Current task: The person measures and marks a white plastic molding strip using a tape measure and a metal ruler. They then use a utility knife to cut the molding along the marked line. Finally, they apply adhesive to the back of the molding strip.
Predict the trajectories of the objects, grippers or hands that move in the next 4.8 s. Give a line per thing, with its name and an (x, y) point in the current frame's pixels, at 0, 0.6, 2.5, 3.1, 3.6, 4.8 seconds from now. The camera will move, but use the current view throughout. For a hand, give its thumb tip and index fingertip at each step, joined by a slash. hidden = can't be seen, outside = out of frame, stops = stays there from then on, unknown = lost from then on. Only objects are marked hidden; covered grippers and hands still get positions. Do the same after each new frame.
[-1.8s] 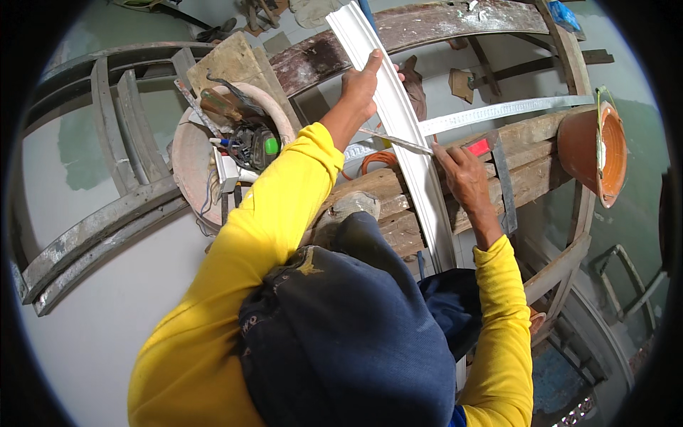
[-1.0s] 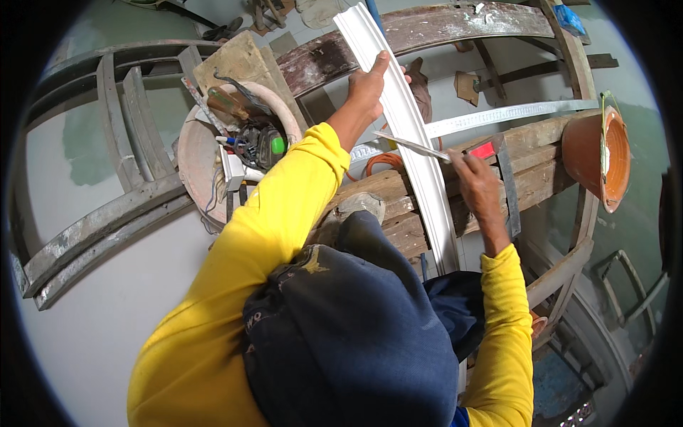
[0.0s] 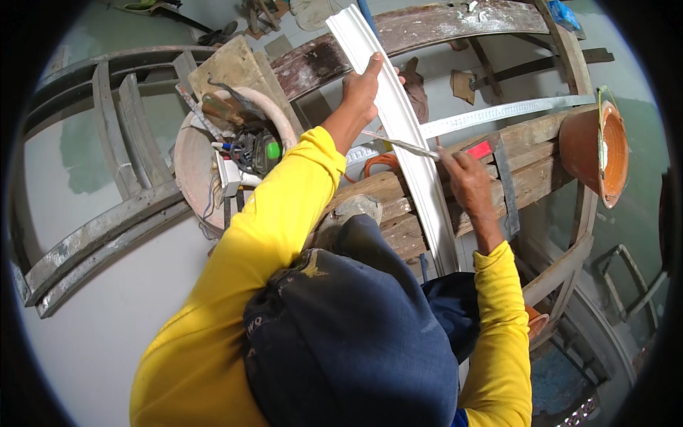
thin metal saw blade: (403, 144) (402, 144) (429, 153) (402, 144) (435, 156) (401, 144)
right hand: (456, 168)/(445, 151) (459, 169)/(447, 151) (473, 178)/(464, 159) (456, 167)/(443, 149) (478, 176)/(467, 158) (454, 166)/(441, 149)

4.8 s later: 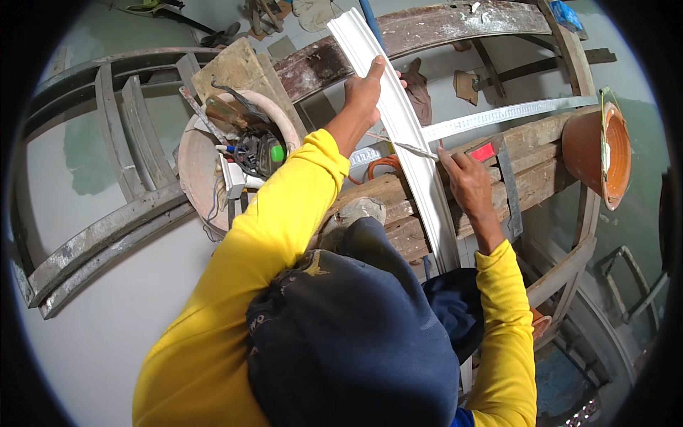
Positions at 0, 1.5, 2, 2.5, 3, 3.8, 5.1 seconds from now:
long white molding strip: (424, 181) (423, 181) (424, 180) (424, 180) (426, 180) (425, 203) (425, 203)
thin metal saw blade: (406, 146) (419, 151) (432, 157) (407, 146) (439, 159) (459, 160) hidden
left hand: (383, 57)/(390, 68) (381, 61)/(389, 70) (379, 58)/(387, 65) (382, 57)/(389, 67) (385, 60)/(392, 68) (362, 43)/(375, 52) unknown
right hand: (458, 168)/(445, 151) (470, 174)/(459, 156) (477, 178)/(467, 160) (457, 169)/(442, 149) (478, 180)/(469, 161) (491, 187)/(485, 168) unknown

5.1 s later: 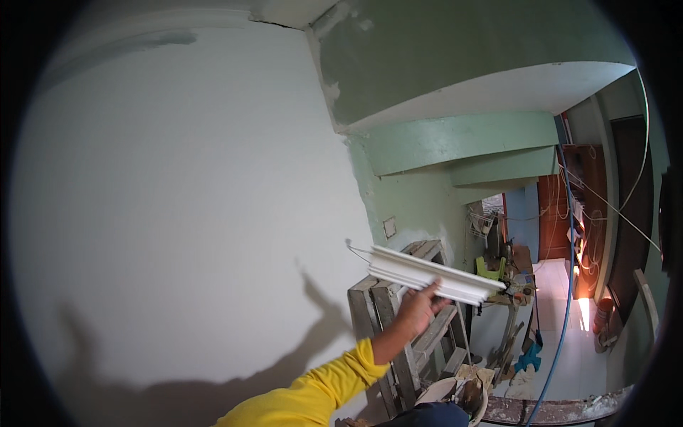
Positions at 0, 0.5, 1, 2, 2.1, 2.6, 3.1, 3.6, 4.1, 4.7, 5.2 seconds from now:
short white molding piece: (432, 276) (295, 91) (272, 40) (269, 46) (260, 48) (286, 58) (375, 260) (370, 263) (370, 268) (426, 265) (426, 265)
left hand: (437, 281)/(436, 275) (297, 92)/(296, 92) (275, 49)/(271, 53) (276, 55)/(273, 57) (267, 58)/(265, 61) (284, 73)/(286, 78) (366, 266)/(359, 274) (366, 269)/(367, 267) (361, 266)/(360, 258) (351, 398)/(365, 393) outside

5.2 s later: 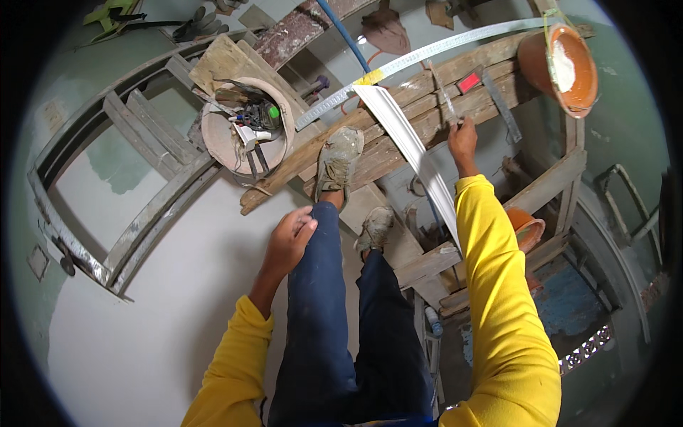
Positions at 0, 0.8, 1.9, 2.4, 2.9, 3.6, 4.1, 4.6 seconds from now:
long white molding strip: (414, 155) (414, 155) (419, 190) (418, 187) (418, 185) (403, 168) (421, 185) (428, 218)
thin metal saw blade: (443, 94) (446, 112) stops
left hand: (313, 224)/(309, 209) (351, 195)/(345, 185) (367, 117)/(363, 98) (345, 80)/(343, 74) (350, 100)/(346, 98) (317, 100)/(323, 101) (342, 72)/(343, 73) (331, 93)/(331, 101)
right hand: (454, 121)/(460, 115) (439, 150)/(442, 148) (451, 235)/(448, 229) (449, 232)/(447, 233) (456, 229)/(448, 241) (457, 231)/(453, 229) (455, 235)/(452, 227) (440, 229)/(441, 228)

